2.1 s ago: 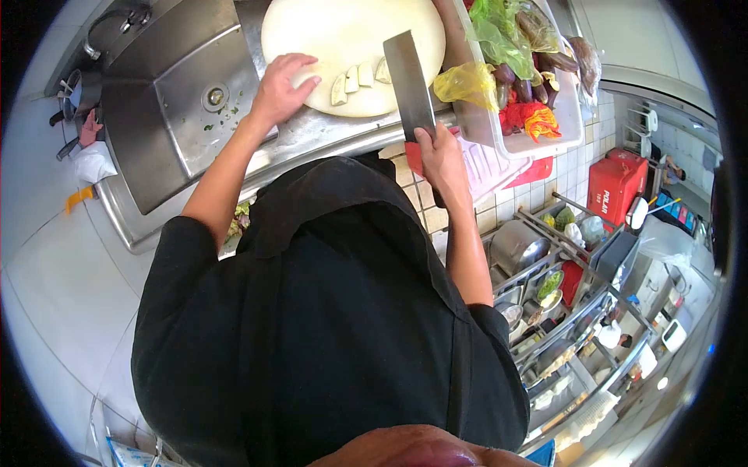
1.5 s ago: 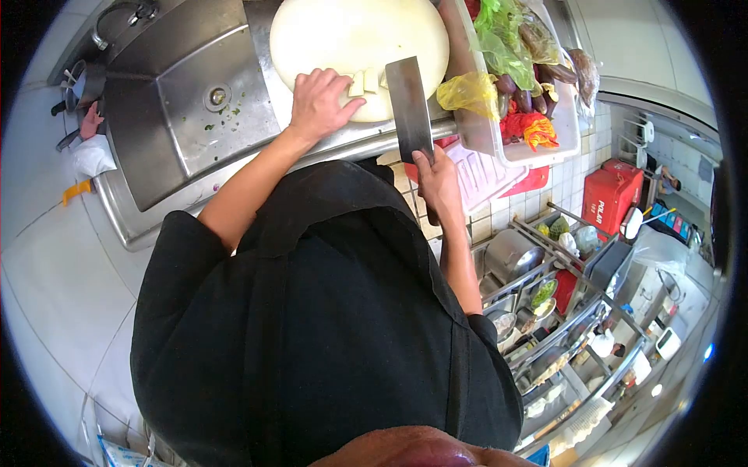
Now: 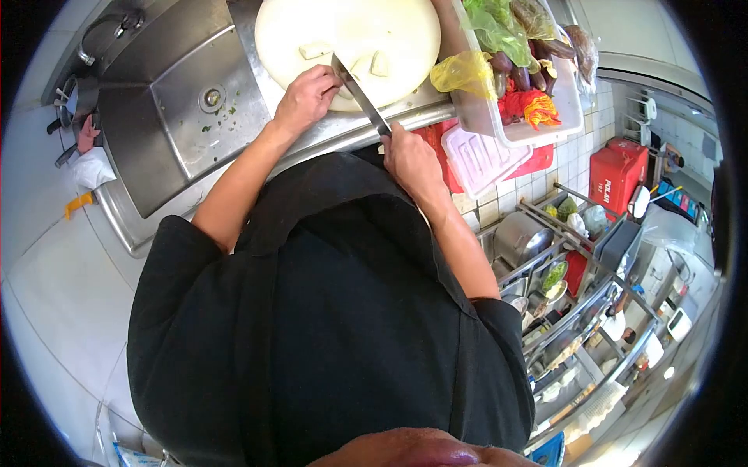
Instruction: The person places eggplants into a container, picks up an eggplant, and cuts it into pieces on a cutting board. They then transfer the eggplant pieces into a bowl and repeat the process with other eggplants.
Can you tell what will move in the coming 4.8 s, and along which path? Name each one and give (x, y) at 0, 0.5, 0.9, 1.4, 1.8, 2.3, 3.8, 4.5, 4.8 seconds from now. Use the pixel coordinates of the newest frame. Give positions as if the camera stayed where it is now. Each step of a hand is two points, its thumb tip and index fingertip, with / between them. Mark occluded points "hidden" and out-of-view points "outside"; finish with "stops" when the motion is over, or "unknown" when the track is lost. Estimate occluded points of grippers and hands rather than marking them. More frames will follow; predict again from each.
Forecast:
steel cleaver: (362, 99) (373, 101) (369, 106) (365, 98) (380, 93) (366, 98) (341, 91) (329, 93) (319, 90)
pale eggplant slice: (314, 50) (314, 50) (314, 50) (314, 50) (314, 50) (304, 68) (299, 82) stops
pale eggplant slice: (342, 89) (341, 89) (342, 90) (337, 95) (330, 76) (324, 70) hidden hidden hidden
left hand: (337, 91)/(339, 84) (332, 94)/(333, 88) (337, 90)/(338, 83) (328, 99)/(328, 94) (318, 82)/(315, 74) (300, 81)/(308, 67) (305, 92)/(299, 77) stops
right hand: (387, 138)/(396, 139) (393, 141)/(404, 144) (391, 147)/(403, 150) (383, 133)/(393, 133) (394, 136)/(404, 141) (384, 139)/(394, 142) (367, 131)/(376, 128) (355, 135)/(366, 133) (346, 128)/(355, 128)

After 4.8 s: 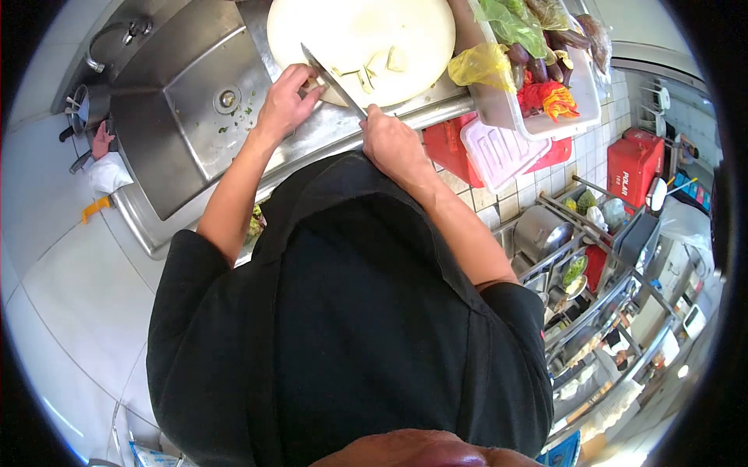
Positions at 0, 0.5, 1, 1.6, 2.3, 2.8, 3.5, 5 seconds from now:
steel cleaver: (337, 86) (355, 90) (434, 101) (441, 116) (438, 110) (434, 107) (436, 111) (439, 104)
pale eggplant slice: (316, 82) (310, 79) (364, 45) hidden hidden hidden hidden hidden
handful of eggplant strips: (385, 62) (385, 62) (385, 62) (400, 40) (394, 42) outside outside outside
left hand: (321, 88)/(315, 76) (312, 91)/(303, 73) (365, 58)/(355, 44) (397, 50)/(394, 36) (394, 47)/(398, 36) outside outside outside
right hand: (365, 124)/(375, 124) (385, 127)/(396, 128) (447, 146)/(457, 151) (446, 157)/(454, 163) (443, 148)/(448, 148) (440, 149)/(451, 156) (446, 150)/(454, 152) (443, 139)/(449, 135)

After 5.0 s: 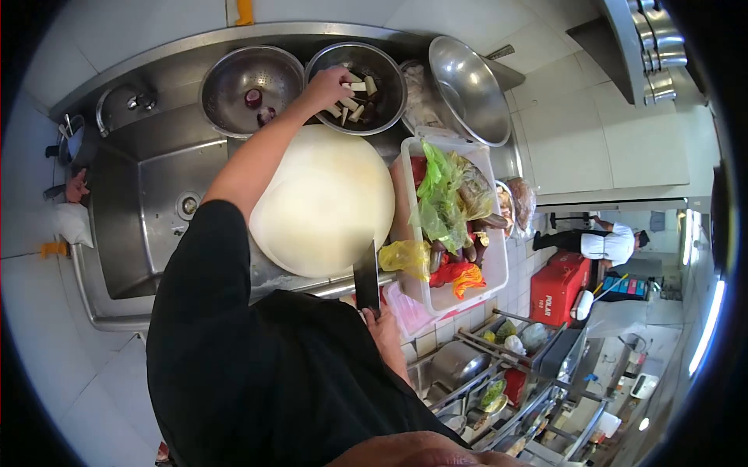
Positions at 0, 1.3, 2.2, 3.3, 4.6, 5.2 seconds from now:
steel cleaver: (367, 280) (361, 275) (313, 254) (300, 235) (357, 230) (361, 232)
left hand: (349, 93)/(346, 85) (172, 365)/(161, 361) (293, 237)/(282, 216) (135, 311)/(126, 313) (336, 102)/(336, 88) (355, 86)/(357, 74)
right hand: (365, 310)/(371, 305) (361, 308)/(368, 311) (320, 280)/(322, 287) (320, 272)/(325, 262) (369, 266)/(374, 264) (370, 266)/(376, 265)

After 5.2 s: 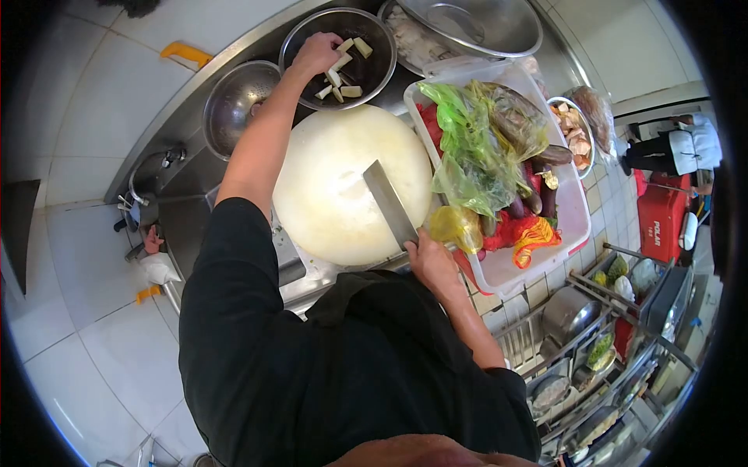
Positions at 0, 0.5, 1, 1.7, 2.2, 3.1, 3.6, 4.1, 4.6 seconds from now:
steel cleaver: (392, 208) (425, 205) (415, 204) (428, 225) (421, 213) (424, 210) (423, 210) (416, 216) (403, 224)
curved purple eggplant: hidden hidden hidden hidden (596, 104) (295, 232) (297, 223) stops
purple eggplant with long stem: hidden hidden hidden hidden (566, 158) (360, 221) (360, 221) (360, 218) (379, 182)
small green leaf: hidden hidden hidden hidden (579, 124) (293, 244) (276, 362) hidden hidden
left hand: (339, 55)/(337, 42) (373, 165)/(369, 143) (388, 181)/(387, 155) (542, 196)/(551, 186) (591, 149)/(595, 133) (278, 240)/(296, 235) (264, 368)/(263, 365) (333, 263)/(331, 242) (376, 217)/(367, 205)
right hand: (409, 244)/(419, 240) (425, 246)/(432, 245) (431, 254)/(430, 249) (433, 258)/(432, 246) (427, 251)/(431, 249) (424, 244)/(436, 237) (423, 244)/(434, 238) (417, 253)/(429, 249) (409, 271)/(417, 265)

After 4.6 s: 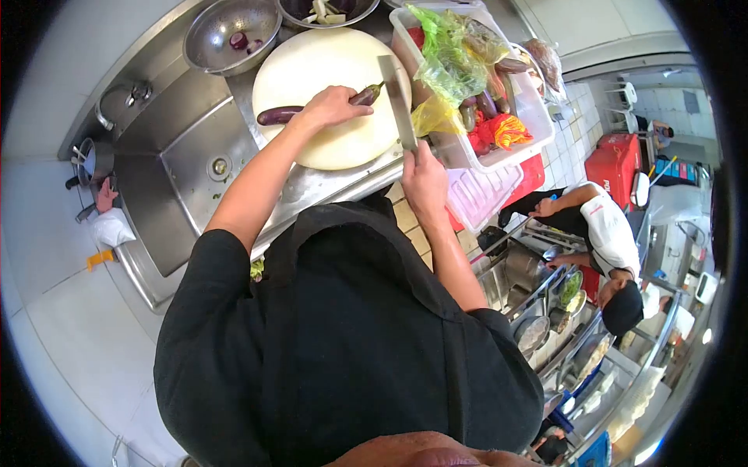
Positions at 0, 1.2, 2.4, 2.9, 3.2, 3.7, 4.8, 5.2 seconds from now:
steel cleaver: (399, 105) (224, 315) (395, 136) (375, 145) (366, 142) (370, 141) (360, 152) (351, 157)
purple eggplant with long stem: (356, 99) (243, 341) (352, 135) (350, 136) (352, 136) (353, 139) (330, 157) (335, 153)
left hand: (366, 113)/(353, 107) (239, 344)/(234, 349) (350, 150)/(346, 131) (346, 147)/(345, 131) (347, 150)/(345, 134) (351, 155)/(348, 133) (341, 164)/(335, 146) (342, 163)/(337, 144)
right hand: (407, 152)/(413, 147) (231, 283)/(231, 281) (405, 176)/(413, 179) (396, 182)/(406, 184) (386, 176)/(396, 175) (386, 175)/(395, 172) (381, 188)/(391, 186) (376, 191)/(384, 189)

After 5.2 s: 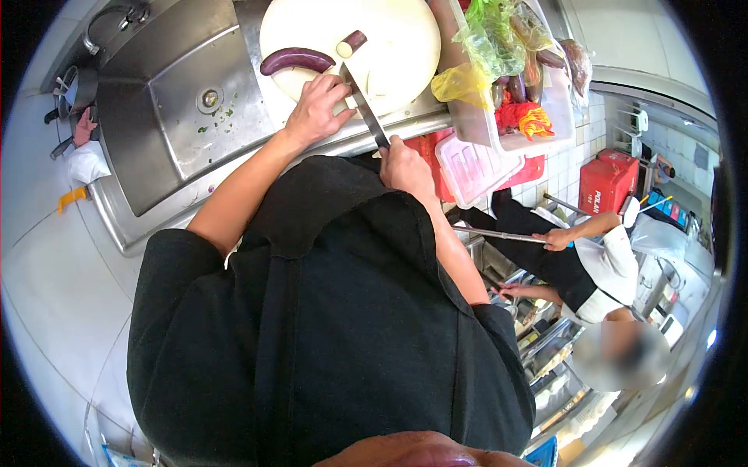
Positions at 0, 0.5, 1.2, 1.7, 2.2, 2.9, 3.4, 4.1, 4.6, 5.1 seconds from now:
steel cleaver: (365, 107) (404, 104) (391, 111) (400, 110) (389, 103) (388, 102) (390, 99) (373, 89) (375, 110) (393, 97)
purple eggplant with long stem: (346, 99) (370, 93) (348, 99) hidden hidden hidden hidden hidden hidden hidden
short purple eggplant chunk: (352, 44) (352, 44) (347, 37) (365, 41) (367, 84) (366, 90) (367, 86) (361, 89) (346, 102) (355, 98)
left hand: (352, 112)/(350, 90) (377, 100)/(379, 77) (351, 56)/(359, 37) (359, 62)/(372, 34) (378, 95)/(365, 76) (284, 4)/outside (364, 99)/(366, 80) (362, 101)/(361, 82) (352, 109)/(351, 88) (367, 106)/(364, 81)
right hand: (385, 149)/(394, 148) (412, 145)/(419, 147) (407, 154)/(416, 157) (410, 148)/(416, 148) (398, 144)/(406, 147) (397, 143)/(406, 144) (401, 141)/(410, 143) (391, 133)/(398, 135) (393, 154)/(403, 156) (405, 143)/(414, 147)

